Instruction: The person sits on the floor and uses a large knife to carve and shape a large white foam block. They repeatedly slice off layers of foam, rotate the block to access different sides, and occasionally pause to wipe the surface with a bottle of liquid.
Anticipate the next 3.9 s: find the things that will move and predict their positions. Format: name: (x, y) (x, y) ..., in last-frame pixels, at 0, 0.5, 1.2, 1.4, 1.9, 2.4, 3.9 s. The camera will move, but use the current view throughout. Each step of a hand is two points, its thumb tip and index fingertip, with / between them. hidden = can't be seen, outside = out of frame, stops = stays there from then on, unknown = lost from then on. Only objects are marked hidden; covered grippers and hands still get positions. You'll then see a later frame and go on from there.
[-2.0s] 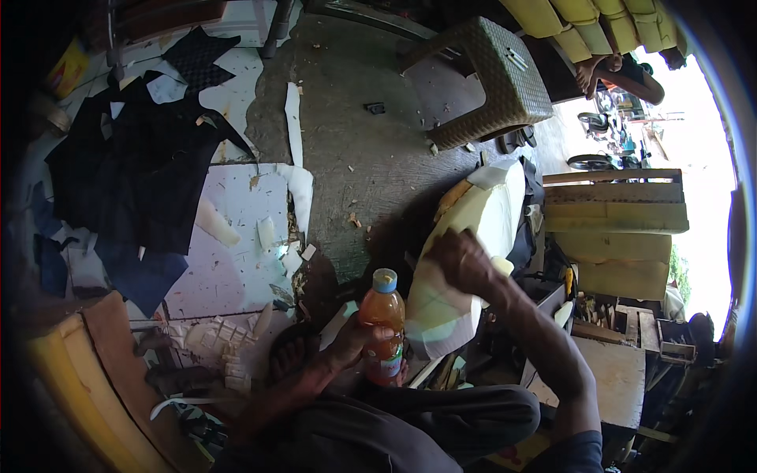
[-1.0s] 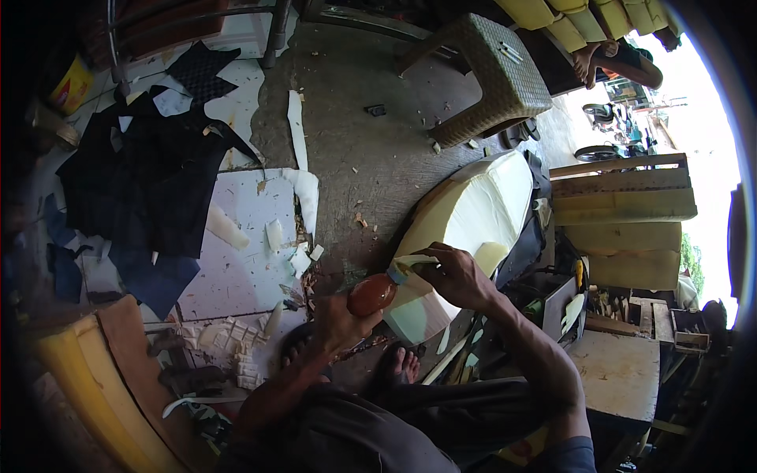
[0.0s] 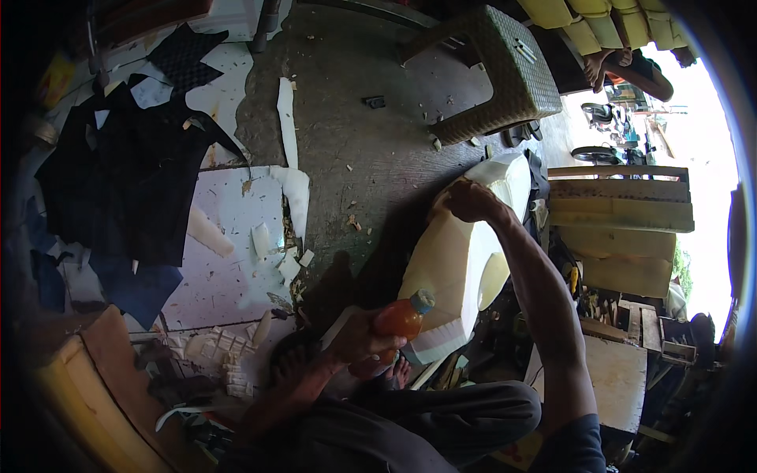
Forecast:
plastic bottle of amber glue with blue cap: (390, 331) (401, 335) (402, 333) (394, 331) (397, 338) (397, 337) (222, 288)
small foam scrap glue spreader: (440, 203) (444, 207) (462, 210) (445, 233) (453, 217) hidden (428, 360)
left hand: (401, 342)/(404, 316) (409, 349)/(412, 321) (410, 346)/(413, 326) (405, 342)/(408, 326) (406, 347)/(411, 312) (409, 345)/(415, 314) (198, 259)/(183, 240)
right hand: (447, 194)/(450, 191) (446, 196)/(448, 191) (465, 211)/(459, 209) (449, 237)/(443, 230) (460, 224)/(451, 218) (437, 282)/(414, 277) (428, 372)/(425, 359)

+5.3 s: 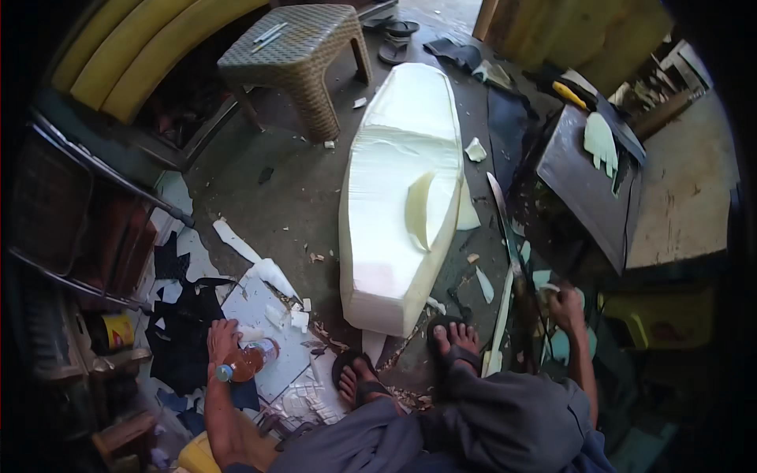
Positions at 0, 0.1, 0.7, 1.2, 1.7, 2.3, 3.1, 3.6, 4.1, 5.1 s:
plastic bottle of amber glue with blue cap: (246, 361) (246, 361) (246, 361) (246, 361) (246, 361) (246, 361) (246, 361) (246, 361) (246, 361) (324, 310)
small foam scrap glue spreader: (549, 287) (525, 284) (515, 283) (492, 280) (486, 301) (498, 315) (498, 320) (501, 320) (484, 318) (357, 285)
long pale foam strip: (248, 333) (248, 333) (129, 293) (263, 286) (292, 262) (348, 228) (347, 222) (326, 226) hidden hidden
left hand: (240, 341)/(236, 324) (242, 346)/(238, 333) (128, 297)/(119, 291) (270, 295)/(258, 276) (296, 275)/(300, 265) (343, 239)/(347, 235) (347, 228)/(351, 221) (332, 234)/(325, 230) (378, 289)/(374, 273) (326, 322)/(305, 319)
right hand: (552, 293)/(552, 285) (529, 290)/(527, 281) (514, 289)/(512, 281) (493, 286)/(491, 281) (492, 310)/(489, 302) (498, 322)/(498, 320) (498, 326)/(501, 323) (501, 324)/(503, 323) (485, 326)/(485, 320) (362, 297)/(347, 277)

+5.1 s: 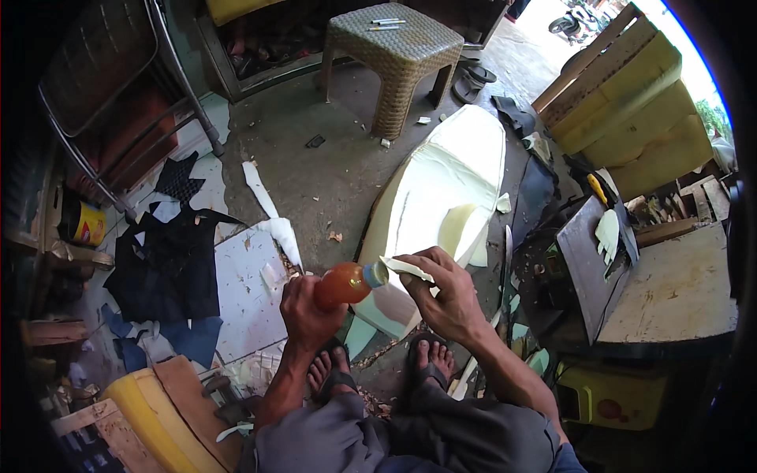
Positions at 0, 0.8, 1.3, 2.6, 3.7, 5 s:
plastic bottle of amber glue with blue cap: (343, 285) (324, 301) (361, 331) (345, 324) (344, 319) (343, 318)
small foam scrap glue spreader: (406, 268) (435, 220) (416, 192) (418, 194) (413, 269) (421, 228)
left hand: (338, 297)/(322, 286) (337, 321)/(331, 306) (371, 350)/(360, 315) (364, 342)/(351, 306) stops
right hand: (406, 281)/(399, 259) (432, 238)/(421, 226) (421, 194)/(416, 189) (425, 201)/(418, 195) (420, 289)/(405, 268) (429, 232)/(419, 227)

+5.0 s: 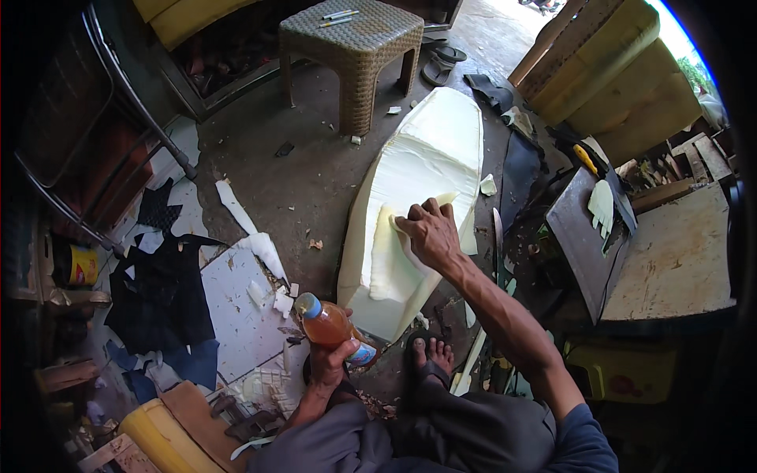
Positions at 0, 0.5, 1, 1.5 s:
small foam scrap glue spreader: (400, 225) (399, 231) (386, 283) (395, 223)
right hand: (408, 228)/(398, 223) (409, 242)/(395, 234) (397, 272)/(380, 262) (408, 229)/(400, 221)

